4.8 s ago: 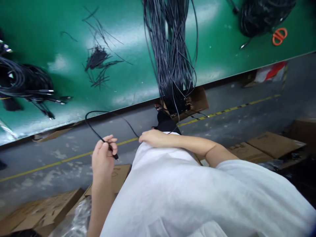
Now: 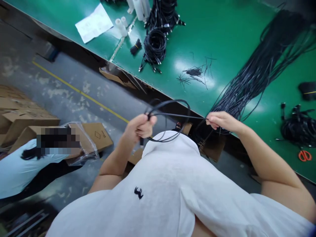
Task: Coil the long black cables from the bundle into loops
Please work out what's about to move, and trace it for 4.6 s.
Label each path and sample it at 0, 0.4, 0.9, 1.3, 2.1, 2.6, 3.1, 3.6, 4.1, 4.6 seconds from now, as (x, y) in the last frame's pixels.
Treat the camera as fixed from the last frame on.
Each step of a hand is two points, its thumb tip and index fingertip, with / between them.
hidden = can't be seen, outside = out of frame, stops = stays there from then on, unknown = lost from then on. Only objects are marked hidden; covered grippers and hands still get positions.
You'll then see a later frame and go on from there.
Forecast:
black cable: (167, 119) (87, 101) (173, 122) (173, 121) (207, 126) (252, 127) outside (296, 133) hidden hidden
left hand: (147, 114)/(150, 123) (53, 94)/(64, 88) (176, 124)/(176, 128) (170, 117)/(167, 122) (197, 140)/(200, 137) (224, 132)/(224, 131) (191, 124)/(190, 124) (180, 128)/(178, 128) (188, 130)/(185, 131) (210, 119)/(208, 116)
right hand: (205, 120)/(207, 125) (214, 151)/(218, 156) (178, 123)/(182, 124) (192, 116)/(191, 115) (236, 119)/(226, 125) (282, 120)/(268, 125) outside (292, 137)/(290, 140) (272, 139)/(269, 137) (197, 138)/(200, 144)

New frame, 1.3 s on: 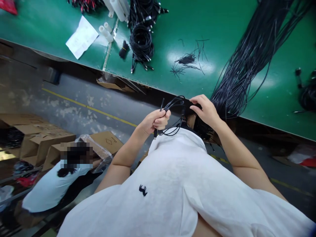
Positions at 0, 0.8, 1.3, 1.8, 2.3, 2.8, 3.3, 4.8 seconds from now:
black cable: (173, 115) (209, 113) (260, 104) outside outside hidden hidden hidden
long black USB cable: hidden hidden hidden hidden hidden hidden (199, 110) (271, 58)
left hand: (167, 111)/(166, 117) (201, 130)/(204, 126) (228, 116)/(229, 115) (194, 115)/(193, 114) (184, 121)/(182, 121) (192, 121)/(190, 123) (211, 105)/(210, 102) (212, 107)/(211, 111)
right hand: (191, 106)/(191, 105) (239, 99)/(229, 107) (296, 89)/(279, 97) outside outside/(313, 110) (290, 113)/(286, 111) (203, 128)/(207, 133) outside

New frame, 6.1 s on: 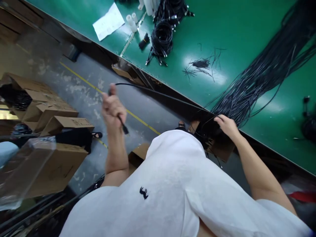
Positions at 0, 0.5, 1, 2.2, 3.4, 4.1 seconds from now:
long black USB cable: (160, 94) (181, 120) (168, 112) (164, 95) (165, 117) (152, 104)
left hand: (105, 93)/(112, 84) (182, 123)/(187, 124) (157, 112)/(160, 117) (152, 109)/(159, 113) (159, 116)/(163, 120) (129, 100)/(132, 102)
right hand: (214, 117)/(214, 121) (189, 115)/(193, 118) (197, 99)/(196, 104) (205, 106)/(205, 95) (173, 112)/(168, 116) (244, 120)/(242, 119)

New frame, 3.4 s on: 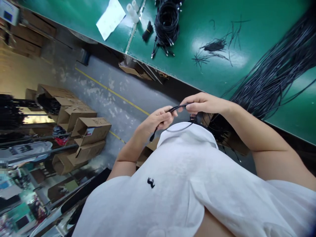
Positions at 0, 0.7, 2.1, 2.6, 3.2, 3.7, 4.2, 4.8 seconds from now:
long black USB cable: (177, 115) (161, 100) (170, 121) (171, 119) (188, 112) (177, 111) (174, 106) (164, 105)
left hand: (170, 115)/(174, 118) (138, 99)/(142, 101) (168, 118)/(169, 124) (158, 110)/(167, 107) (189, 114)/(190, 120) (160, 100)/(165, 105) (184, 103)/(186, 110) (153, 98)/(160, 92)
right hand: (185, 108)/(180, 113) (271, 109)/(269, 107) (180, 98)/(182, 100) (263, 94)/(263, 97) (196, 111)/(201, 116) (232, 85)/(231, 85) (193, 132)/(201, 134) (261, 94)/(267, 97)

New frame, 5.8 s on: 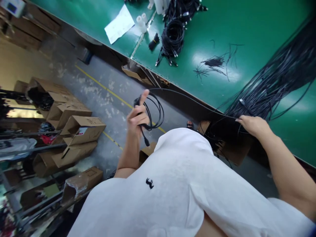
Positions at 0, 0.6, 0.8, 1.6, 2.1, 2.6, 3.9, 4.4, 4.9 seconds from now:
long black USB cable: (151, 111) (175, 122) (167, 121) (158, 124) (158, 119) (176, 124) (184, 128) (179, 129) (180, 130)
left hand: (135, 102)/(139, 94) (169, 119)/(176, 123) (155, 110)/(165, 106) (157, 121)/(163, 113) (171, 119)/(175, 118) (174, 111)/(177, 121) (174, 118)/(177, 126) (177, 130)/(179, 133) (179, 130)/(178, 131)
right hand: (235, 120)/(242, 124) (208, 101)/(208, 105) (211, 111)/(211, 111) (236, 101)/(233, 102) (197, 136)/(202, 139) unknown

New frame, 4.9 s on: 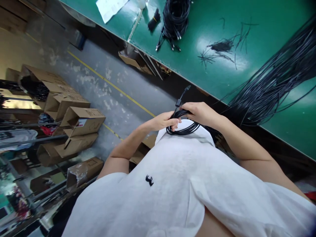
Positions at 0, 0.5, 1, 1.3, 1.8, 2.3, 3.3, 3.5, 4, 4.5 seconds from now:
long black USB cable: (182, 122) (182, 117) (179, 95) (180, 100) (183, 123) (176, 123) (175, 121) (175, 121) (179, 95) (192, 91)
black twist tie: hidden hidden hidden hidden hidden hidden hidden hidden (225, 74) (198, 105)
left hand: (181, 123)/(180, 124) (172, 113)/(175, 114) (168, 96)/(171, 100) (168, 97)/(172, 102) (179, 116)/(178, 121) (178, 122)/(180, 125) (178, 119)/(179, 125) (183, 119)/(182, 124) (181, 94)/(179, 104) (193, 93)/(191, 102)
right hand: (182, 118)/(181, 116) (189, 113)/(190, 114) (190, 89)/(189, 101) (186, 92)/(189, 100) (182, 113)/(179, 105) (182, 116)/(177, 111) (177, 117)/(179, 116) (178, 116)/(178, 116) (230, 75)/(229, 80) (205, 107)/(202, 108)

